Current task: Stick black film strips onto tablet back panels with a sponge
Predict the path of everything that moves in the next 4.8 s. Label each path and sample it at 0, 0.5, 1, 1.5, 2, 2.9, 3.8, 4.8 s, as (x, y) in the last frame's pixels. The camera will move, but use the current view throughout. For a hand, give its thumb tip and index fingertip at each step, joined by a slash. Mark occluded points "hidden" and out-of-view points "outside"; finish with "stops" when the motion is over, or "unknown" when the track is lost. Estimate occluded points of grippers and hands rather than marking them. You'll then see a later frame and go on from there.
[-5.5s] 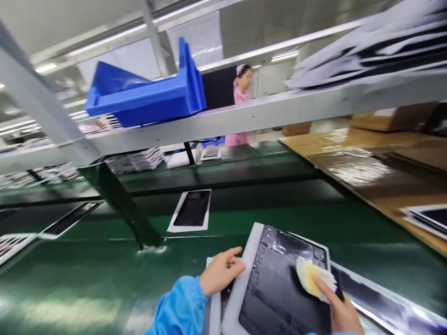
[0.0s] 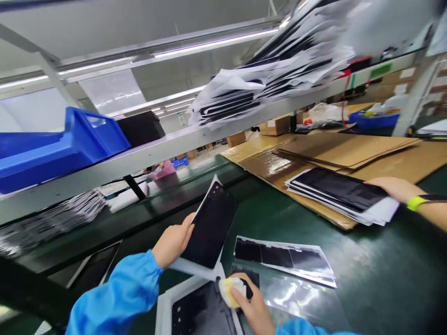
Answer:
yellow and white sponge: (232, 290) (230, 294) (229, 298) (268, 311) outside outside (217, 334) (219, 283)
black tablet back panel on white sheet: (210, 226) (248, 177) (247, 187) (247, 198) stops
black film strip: (246, 280) (246, 280) (246, 280) (246, 280) (246, 280) (245, 279) (197, 310) (200, 294)
left hand: (192, 226)/(197, 215) (238, 180)/(237, 180) unknown

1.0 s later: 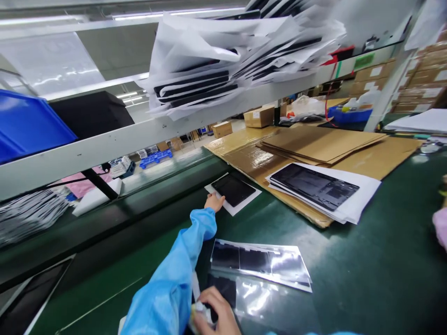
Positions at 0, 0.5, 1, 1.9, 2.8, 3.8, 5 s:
yellow and white sponge: (201, 315) (241, 330) outside outside outside (190, 301) (183, 311)
black tablet back panel on white sheet: (231, 181) (230, 192) stops
black film strip: (222, 288) (222, 288) (222, 288) (215, 300) outside (167, 318) (165, 320)
right hand: (193, 325)/(198, 311) (236, 326)/(234, 320) outside outside outside (182, 300)/(191, 287) (182, 312)/(183, 299)

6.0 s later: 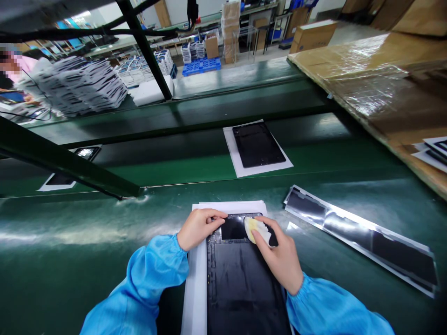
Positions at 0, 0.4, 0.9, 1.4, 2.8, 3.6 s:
yellow and white sponge: (257, 230) (257, 230) (257, 230) (257, 231) (260, 225) (267, 229)
left hand: (222, 220)/(227, 218) (222, 220)/(227, 218) (223, 222)/(227, 217) (222, 222)/(227, 218) (220, 249)/(228, 237) (225, 245)/(233, 232)
right hand: (256, 230)/(254, 220) (256, 229)/(254, 220) (256, 229)/(253, 221) (255, 229)/(254, 220) (256, 224)/(251, 216) (268, 227)/(264, 216)

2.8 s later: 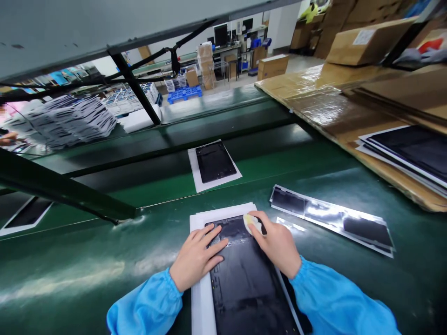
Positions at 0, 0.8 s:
right hand: (248, 222)/(243, 217) (258, 223)/(254, 215)

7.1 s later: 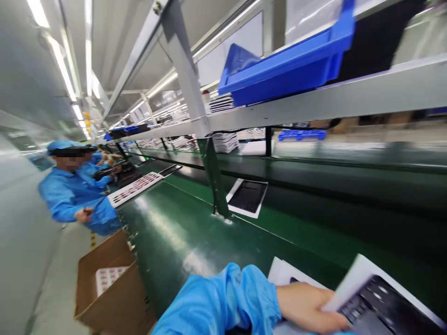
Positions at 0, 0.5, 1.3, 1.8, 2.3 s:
black tablet back panel on white sheet: (388, 312) outside outside outside hidden
left hand: (348, 329)/(344, 317) (353, 312)/(362, 317) outside outside unknown

